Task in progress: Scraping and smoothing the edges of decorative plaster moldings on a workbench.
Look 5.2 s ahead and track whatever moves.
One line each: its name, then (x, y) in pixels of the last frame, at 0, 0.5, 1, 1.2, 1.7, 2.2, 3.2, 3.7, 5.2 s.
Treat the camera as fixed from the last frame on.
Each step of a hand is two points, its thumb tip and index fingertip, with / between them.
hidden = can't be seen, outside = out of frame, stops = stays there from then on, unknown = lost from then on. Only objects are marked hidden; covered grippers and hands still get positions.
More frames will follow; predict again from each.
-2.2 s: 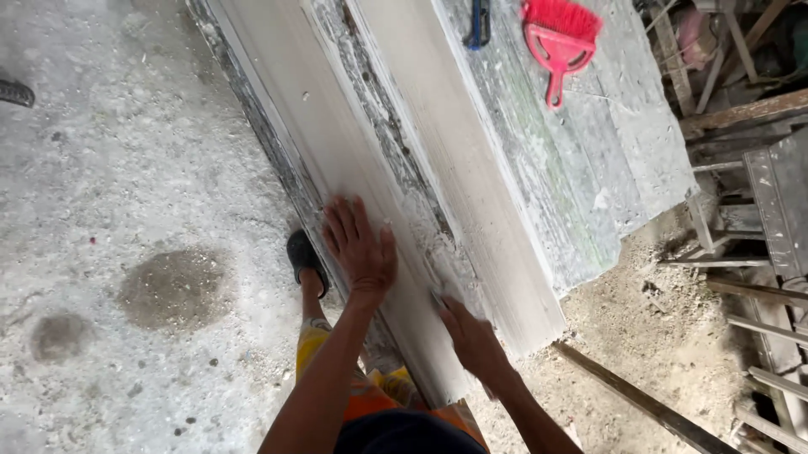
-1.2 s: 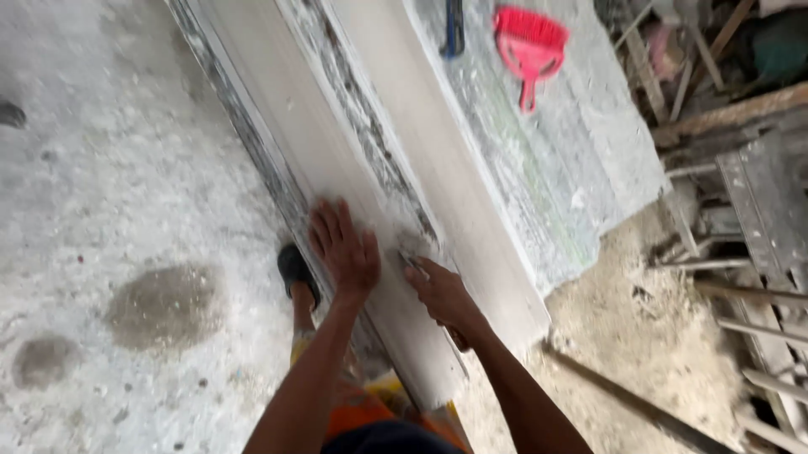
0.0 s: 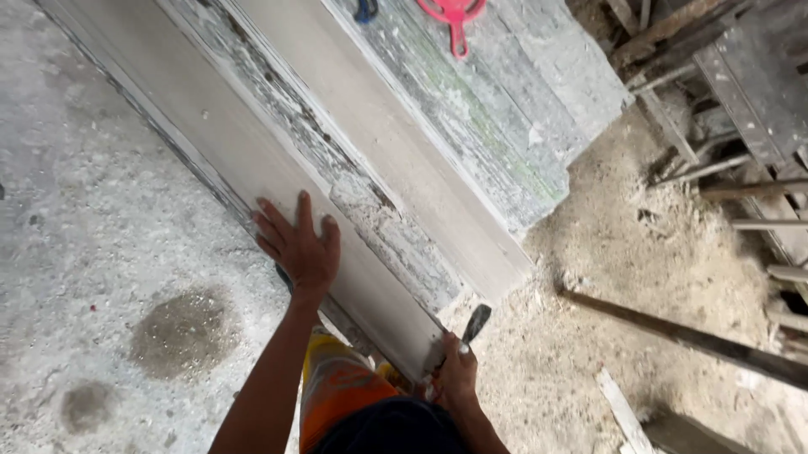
small metal scraper knife: (473, 328) (454, 316) (414, 262) (443, 295) (417, 287) (397, 257) (499, 348) (364, 218) (485, 362)
left hand: (328, 218)/(302, 195) (352, 212)/(346, 188) (352, 214)/(346, 192) (349, 208)/(344, 188) (347, 210)/(344, 190) (349, 212)/(342, 188) (388, 223)/(365, 190) (327, 183)/(331, 181) (441, 339)/(436, 310)
right hand: (450, 336)/(436, 343) (466, 349)/(475, 317) (442, 309)/(431, 274) (465, 341)/(457, 303) (426, 307)/(423, 276) (410, 288)/(403, 259) (494, 377)/(521, 361) (380, 255)/(382, 241) (468, 369)/(448, 368)

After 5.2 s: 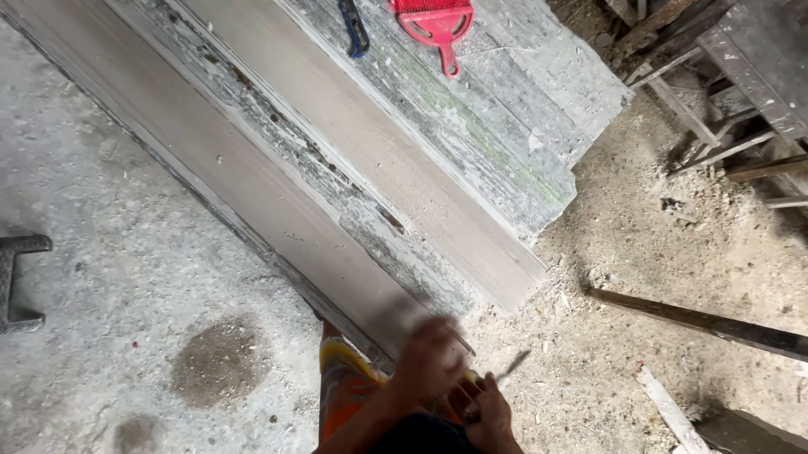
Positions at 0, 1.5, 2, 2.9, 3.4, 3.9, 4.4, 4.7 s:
small metal scraper knife: (510, 367) (485, 341) (405, 272) (371, 247) (352, 226) (505, 372) (444, 409) (454, 400)
left hand: (459, 348)/(452, 319) (354, 240)/(321, 220) (314, 216)/(267, 202) (320, 218)/(272, 202) (319, 217)/(271, 201) (322, 217)/(273, 199) (463, 337)/(470, 299) (483, 360)/(489, 336)
right hand: (493, 376)/(474, 376) (494, 370)/(498, 351) (417, 288)/(415, 274) (381, 256)/(379, 242) (366, 237)/(367, 225) (506, 390)/(502, 373) (449, 427)/(439, 410) (460, 417)/(450, 397)

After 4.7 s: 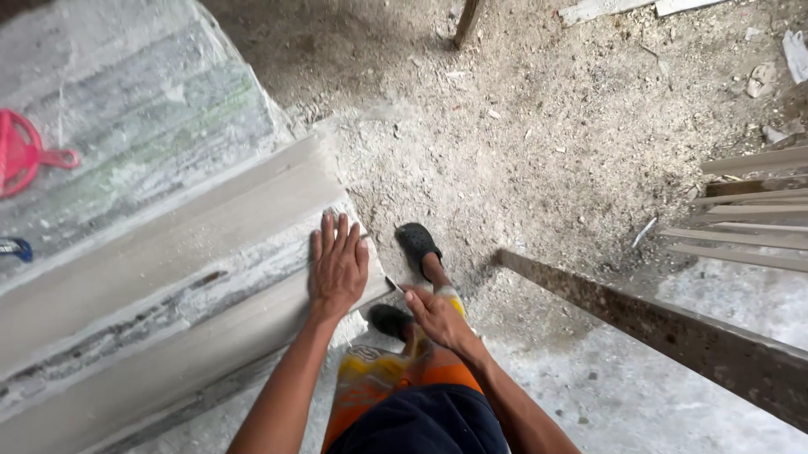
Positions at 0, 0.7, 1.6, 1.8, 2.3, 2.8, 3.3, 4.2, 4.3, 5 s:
small metal scraper knife: (396, 286) (356, 196) (327, 151) (343, 182) (321, 152) (414, 208) (253, 291) (175, 314) (139, 345) (119, 362)
left hand: (364, 245)/(355, 223) (302, 152)/(291, 132) (300, 147)/(294, 125) (300, 147)/(294, 126) (298, 145)/(293, 127) (278, 160)/(254, 134) (74, 404)/(50, 433) (113, 393)/(129, 384) (112, 400)/(120, 393) (104, 406)/(55, 450)
right hand: (406, 292)/(399, 285) (368, 202)/(364, 201) (336, 157)/(338, 167) (344, 172)/(348, 181) (323, 137)/(327, 148) (420, 212)/(420, 216) (266, 298)/(262, 285) (183, 328)/(197, 312) (136, 346)/(153, 340) (110, 363)/(120, 347)

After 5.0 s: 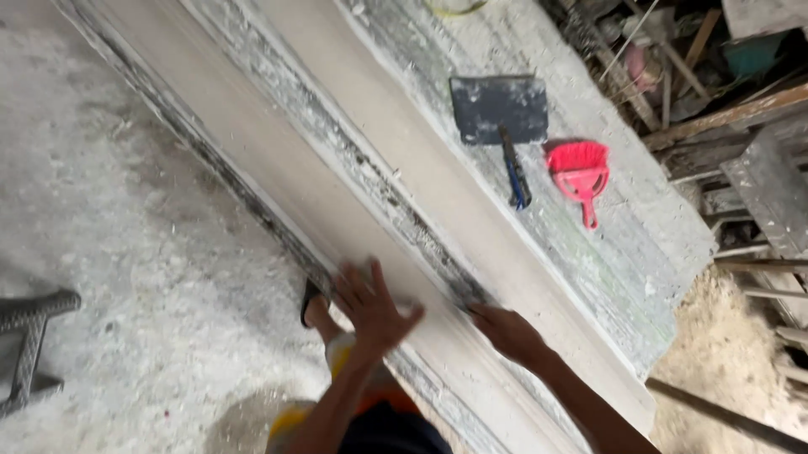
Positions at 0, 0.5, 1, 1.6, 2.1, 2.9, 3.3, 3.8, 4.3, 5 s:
small metal scraper knife: (466, 308) (399, 217) (403, 221) (341, 144) (331, 146) outside outside outside outside outside
left hand: (419, 302)/(353, 259) (385, 253)/(314, 198) (384, 253)/(312, 196) (386, 258)/(318, 202) (257, 97)/(169, 60) (255, 102)/(176, 65) outside outside outside outside
right hand: (478, 312)/(472, 299) (408, 232)/(406, 225) (411, 230)/(405, 223) (351, 165)/(352, 164) (336, 148)/(335, 143) outside outside/(230, 17) outside outside outside

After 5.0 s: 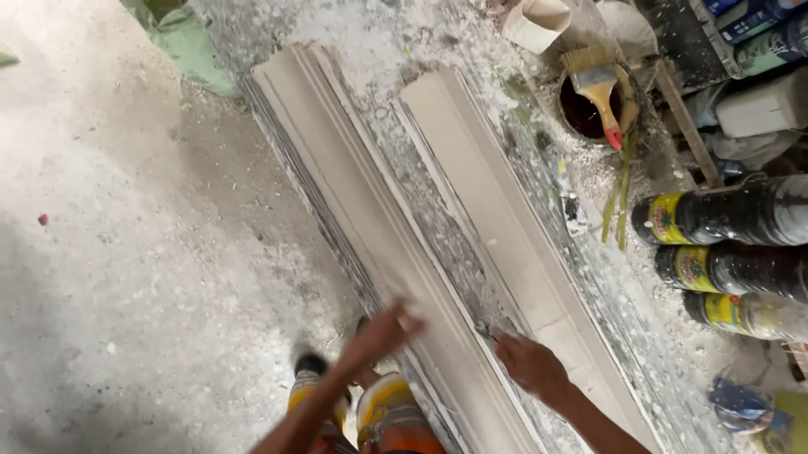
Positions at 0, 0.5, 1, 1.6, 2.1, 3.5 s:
small metal scraper knife: (486, 333) (419, 229) (353, 108) (357, 114) (404, 146) (321, 17)
left hand: (423, 329)/(412, 313) (327, 139)/(291, 96) (328, 129)/(274, 59) (328, 130)/(276, 62) (310, 109)/(280, 56) outside/(326, 3)
right hand: (489, 337)/(487, 320) (425, 229)/(428, 226) (362, 118)/(370, 125) (354, 106)/(364, 113) (395, 167)/(397, 144) (319, 27)/(322, 32)

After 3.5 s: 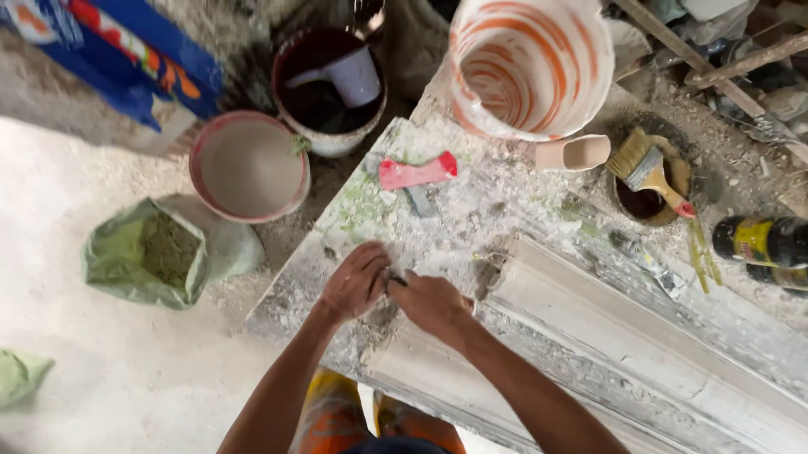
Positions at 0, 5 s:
left hand: (388, 270)/(389, 260) (425, 331)/(433, 325)

